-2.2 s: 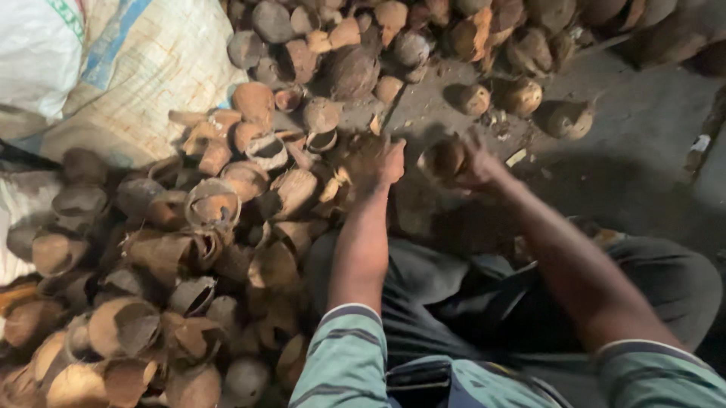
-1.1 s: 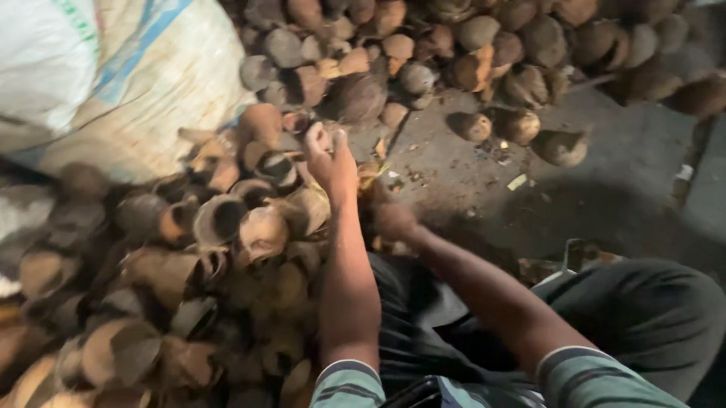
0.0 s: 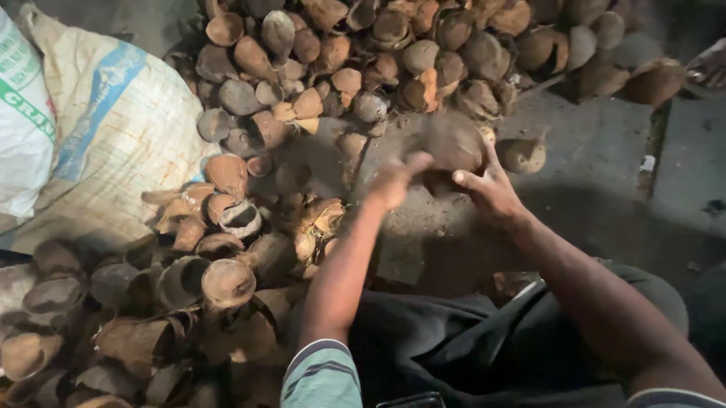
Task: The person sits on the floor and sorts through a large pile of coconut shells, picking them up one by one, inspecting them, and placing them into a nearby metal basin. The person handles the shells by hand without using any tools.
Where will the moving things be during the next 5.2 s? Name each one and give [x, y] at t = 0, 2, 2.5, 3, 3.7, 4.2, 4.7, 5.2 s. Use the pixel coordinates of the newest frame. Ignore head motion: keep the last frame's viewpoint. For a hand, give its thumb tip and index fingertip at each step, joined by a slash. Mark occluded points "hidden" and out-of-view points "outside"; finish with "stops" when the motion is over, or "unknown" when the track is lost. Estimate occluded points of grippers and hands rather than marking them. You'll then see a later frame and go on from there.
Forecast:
orange husk-covered shell piece: [421, 91] [421, 91] [421, 91] [439, 108] [474, 140] [544, 147] [358, 281] [218, 380]
tan cup-shaped coconut shell: hidden hidden hidden hidden hidden [457, 219] [429, 187] [432, 197]
left hand: [419, 156]/[424, 151] [415, 174]/[408, 163] [402, 165]/[394, 157] [398, 167]/[392, 158] [418, 190]/[398, 177] [458, 224]/[447, 189] [416, 187]/[405, 165] [394, 193]/[396, 159]
right hand: [460, 175]/[471, 132] [574, 172]/[585, 129] unknown

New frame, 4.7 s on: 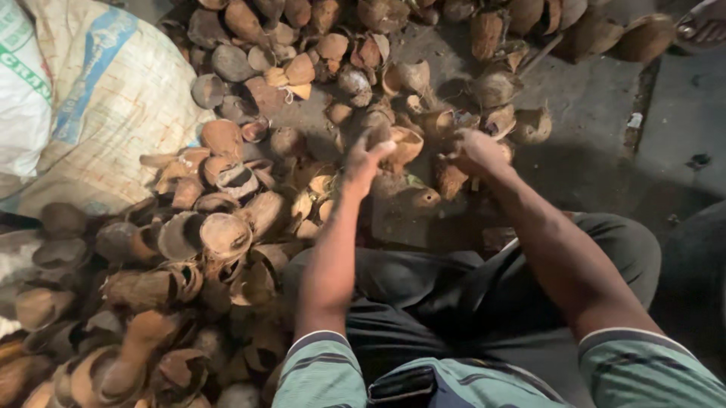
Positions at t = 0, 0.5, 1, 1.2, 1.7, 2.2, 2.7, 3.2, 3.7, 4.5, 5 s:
orange husk-covered shell piece: [335, 222] [215, 328] stops
tan cup-shaped coconut shell: [399, 145] [397, 150] [396, 162] [397, 158] [275, 241] [130, 339] stops
fibrous brown coconut shell: [451, 179] hidden hidden hidden [436, 170] [321, 161] [188, 240] [34, 331] [34, 331] [34, 331] hidden
brown husky shell half: hidden [457, 135] [457, 135] [457, 135] [457, 135] [431, 120] [410, 107] hidden hidden hidden hidden
round brown half shell: hidden hidden [377, 122] [377, 122] [377, 122] [377, 122] [377, 122] [375, 119] [409, 136] hidden hidden
left hand: [391, 150]/[382, 130] [368, 153]/[368, 121] [357, 139]/[377, 132] [379, 139]/[385, 133] [241, 160]/[274, 138] [322, 136]/[327, 137] [265, 143]/[253, 144] [317, 133]/[298, 123] [391, 136]/[388, 136] [269, 152]/[288, 146] [391, 159]/[380, 146]
right hand: [444, 157]/[452, 146] [403, 173]/[410, 125] [397, 192]/[397, 141] [405, 166]/[416, 127] [443, 188]/[451, 174] [392, 157]/[389, 127] [417, 114]/[414, 93] [373, 132]/[379, 97] [430, 133]/[409, 137] [385, 139]/[385, 112] [464, 115]/[453, 104]

